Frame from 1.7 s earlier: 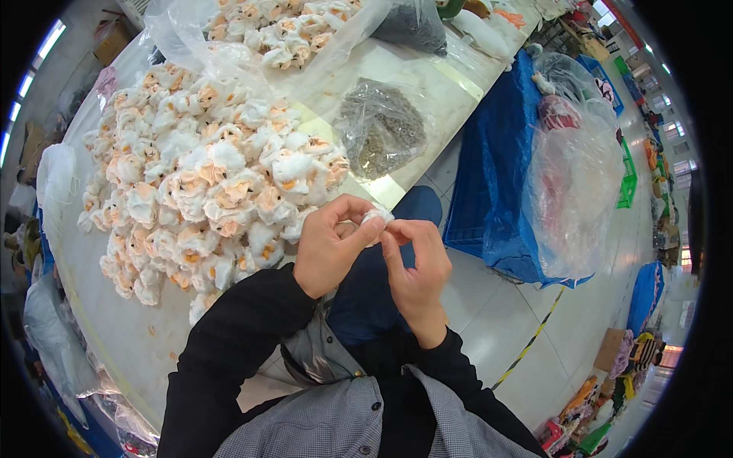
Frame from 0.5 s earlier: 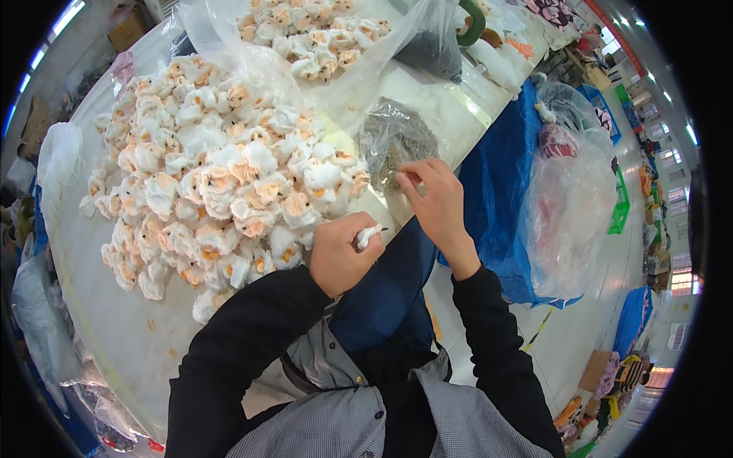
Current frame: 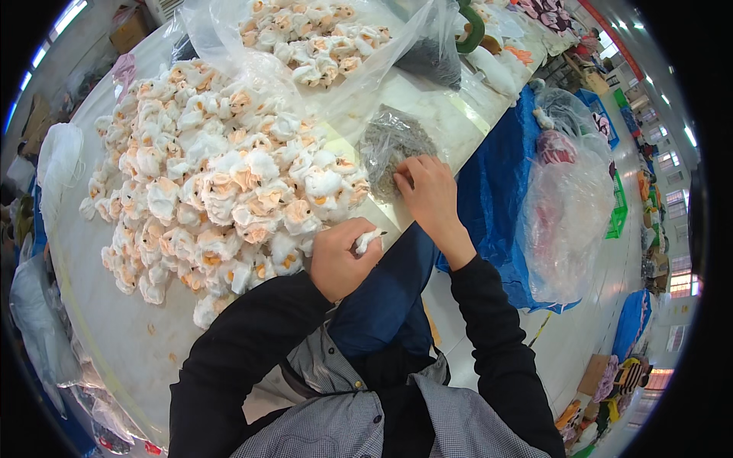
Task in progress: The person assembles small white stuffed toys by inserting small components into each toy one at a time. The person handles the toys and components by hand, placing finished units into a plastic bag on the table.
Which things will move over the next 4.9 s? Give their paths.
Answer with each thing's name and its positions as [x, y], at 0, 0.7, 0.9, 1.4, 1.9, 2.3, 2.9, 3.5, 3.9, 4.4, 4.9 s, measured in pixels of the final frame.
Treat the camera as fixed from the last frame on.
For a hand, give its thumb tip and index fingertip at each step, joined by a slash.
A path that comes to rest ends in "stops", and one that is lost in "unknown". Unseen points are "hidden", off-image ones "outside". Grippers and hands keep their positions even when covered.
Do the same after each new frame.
small white and peach plush toy: [365, 242] [357, 248] [351, 239] [366, 283] [363, 339] [233, 358] [313, 321] [375, 259] [364, 253] [367, 252] [372, 256]
left hand: [377, 240]/[372, 233] [368, 248]/[364, 245] [363, 241]/[358, 238] [376, 282]/[372, 277] [369, 336]/[371, 326] [238, 353]/[236, 346] [319, 323]/[315, 313] [384, 257]/[382, 252] [369, 249]/[367, 243] [374, 253]/[373, 249] [379, 257]/[376, 252]
right hand: [398, 176]/[402, 173] [406, 182]/[409, 178] [404, 181]/[407, 176] [401, 182]/[404, 177] [403, 175]/[405, 170] [409, 172]/[409, 166] [405, 174]/[406, 167] [396, 191]/[400, 184] [396, 199]/[397, 196] [391, 240]/[383, 241] [390, 253]/[393, 249]

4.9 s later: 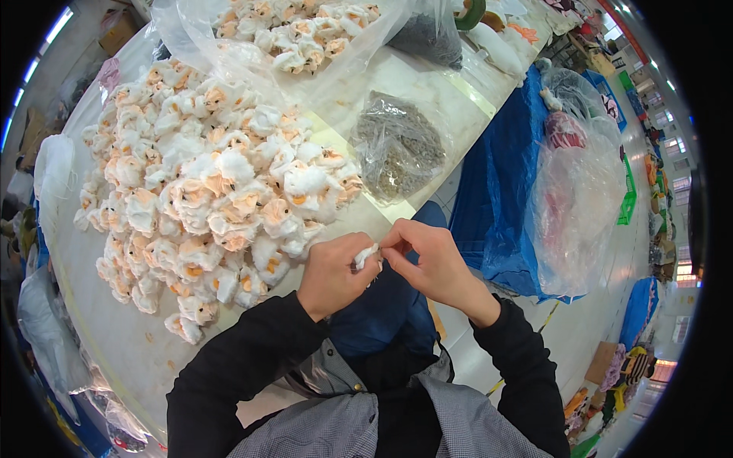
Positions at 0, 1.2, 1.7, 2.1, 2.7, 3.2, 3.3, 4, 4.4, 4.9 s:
small white and peach plush toy: [366, 256] [365, 257] [393, 230] [376, 237] [371, 238] [365, 265] [365, 267] [353, 254] [354, 250] [352, 256]
left hand: [374, 257]/[371, 252] [373, 258]/[369, 256] [379, 264]/[359, 198] [373, 251]/[361, 201] [369, 256]/[372, 224] [377, 265]/[379, 251] [375, 266]/[376, 256] [365, 253]/[362, 249] [364, 248]/[362, 247] [363, 255]/[363, 254]
right hand: [387, 254]/[389, 249] [382, 256]/[383, 249] [417, 227]/[418, 231] [395, 228]/[398, 233] [381, 249]/[387, 243] [386, 250]/[391, 251] [383, 251]/[389, 252] [395, 175]/[397, 169] [389, 172]/[390, 167] [381, 246]/[371, 242]

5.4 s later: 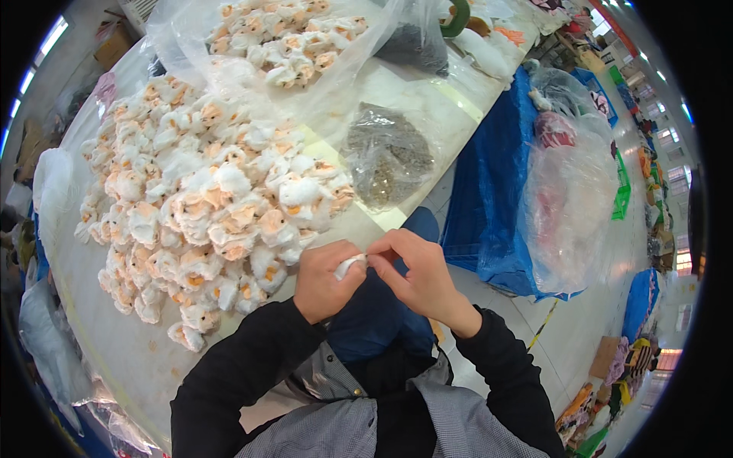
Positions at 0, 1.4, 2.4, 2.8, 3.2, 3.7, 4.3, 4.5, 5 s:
small white and peach plush toy: [348, 266] [298, 51] hidden hidden hidden hidden hidden hidden hidden
small white and peach plush toy: [338, 192] [338, 192] [341, 197] [372, 217] [372, 240] [371, 274] [355, 257] [343, 255] [340, 253]
left hand: [361, 265]/[358, 264] [353, 255]/[348, 222] [355, 255]/[359, 240] [358, 250]/[342, 210] [371, 260]/[362, 224] [383, 272]/[384, 258] [360, 254]/[361, 247] [347, 253]/[348, 245] [348, 249]/[349, 243]
right hand: [371, 262]/[373, 253] [331, 63]/[336, 52] [354, 201]/[361, 194] [381, 247]/[385, 240] [379, 255]/[381, 255] [388, 262]/[387, 263] [393, 181]/[397, 181] [367, 171]/[373, 168] [368, 182]/[376, 182]

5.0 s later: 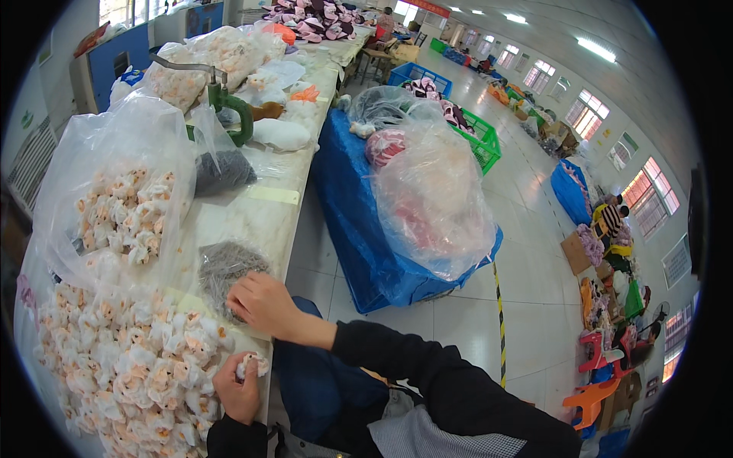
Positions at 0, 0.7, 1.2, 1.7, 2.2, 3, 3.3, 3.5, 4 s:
left hand: [252, 361]/[251, 356] [253, 364]/[250, 361] [251, 366]/[248, 364] [255, 367]/[251, 365] [258, 368]/[255, 365] [265, 370]/[262, 365] [265, 369]/[262, 365] [264, 370]/[261, 366] [259, 365]/[253, 353]
right hand: [233, 307]/[238, 303] [251, 357]/[254, 351] [252, 358]/[254, 353] [254, 359]/[256, 355] [260, 362]/[260, 355] [265, 366]/[268, 359] [266, 366]/[267, 358] [265, 368]/[266, 359] [271, 365]/[271, 359]

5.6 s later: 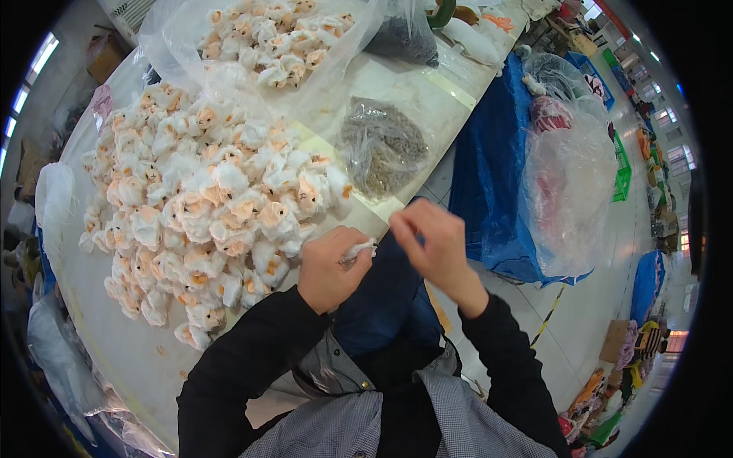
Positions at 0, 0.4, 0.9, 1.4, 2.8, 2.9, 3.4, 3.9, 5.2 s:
small white and peach plush toy: [229, 176] [229, 176] [229, 176] [229, 176] [229, 176] [229, 176] [229, 176] [229, 176] [312, 178]
left hand: [368, 252]/[367, 241] [364, 247]/[360, 238] [361, 246]/[358, 238] [361, 245]/[358, 237] [367, 250]/[364, 243] [368, 250]/[364, 243] [368, 249]/[366, 240] [370, 248]/[367, 239] [376, 245]/[367, 211]
right hand: [393, 226]/[397, 224] [386, 170]/[390, 166] [384, 207]/[383, 201] [379, 242]/[374, 233] [376, 247]/[380, 243] [375, 247]/[380, 243] [374, 247]/[378, 243] [374, 242]/[380, 237] [327, 180]/[327, 165]

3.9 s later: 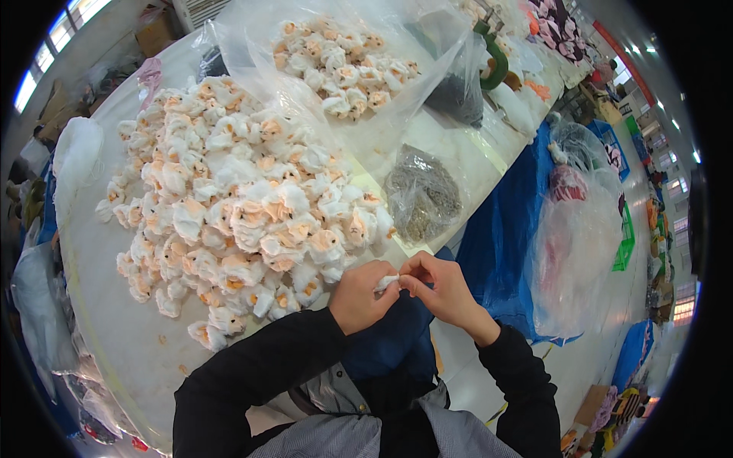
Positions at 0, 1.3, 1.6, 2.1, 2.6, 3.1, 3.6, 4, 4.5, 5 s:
small white and peach plush toy: [291, 198] [373, 218] [407, 276] [408, 279] [402, 278] [391, 274] [394, 287] [385, 285] stops
left hand: [396, 286]/[394, 277] [402, 284]/[400, 252] [400, 282]/[390, 237] [399, 293]/[399, 253] [393, 283]/[398, 263] [392, 279]/[397, 268] [402, 291]/[402, 279] [391, 288]/[389, 281] [391, 280]/[390, 274] [391, 281]/[390, 273]
right hand: [401, 281]/[406, 278] [383, 221]/[384, 208] [415, 267]/[414, 257] [413, 271]/[417, 259] [408, 269]/[410, 261] [403, 280]/[409, 275] [409, 285]/[410, 283] [405, 279]/[408, 277] [414, 215]/[418, 212] [409, 215]/[412, 211]

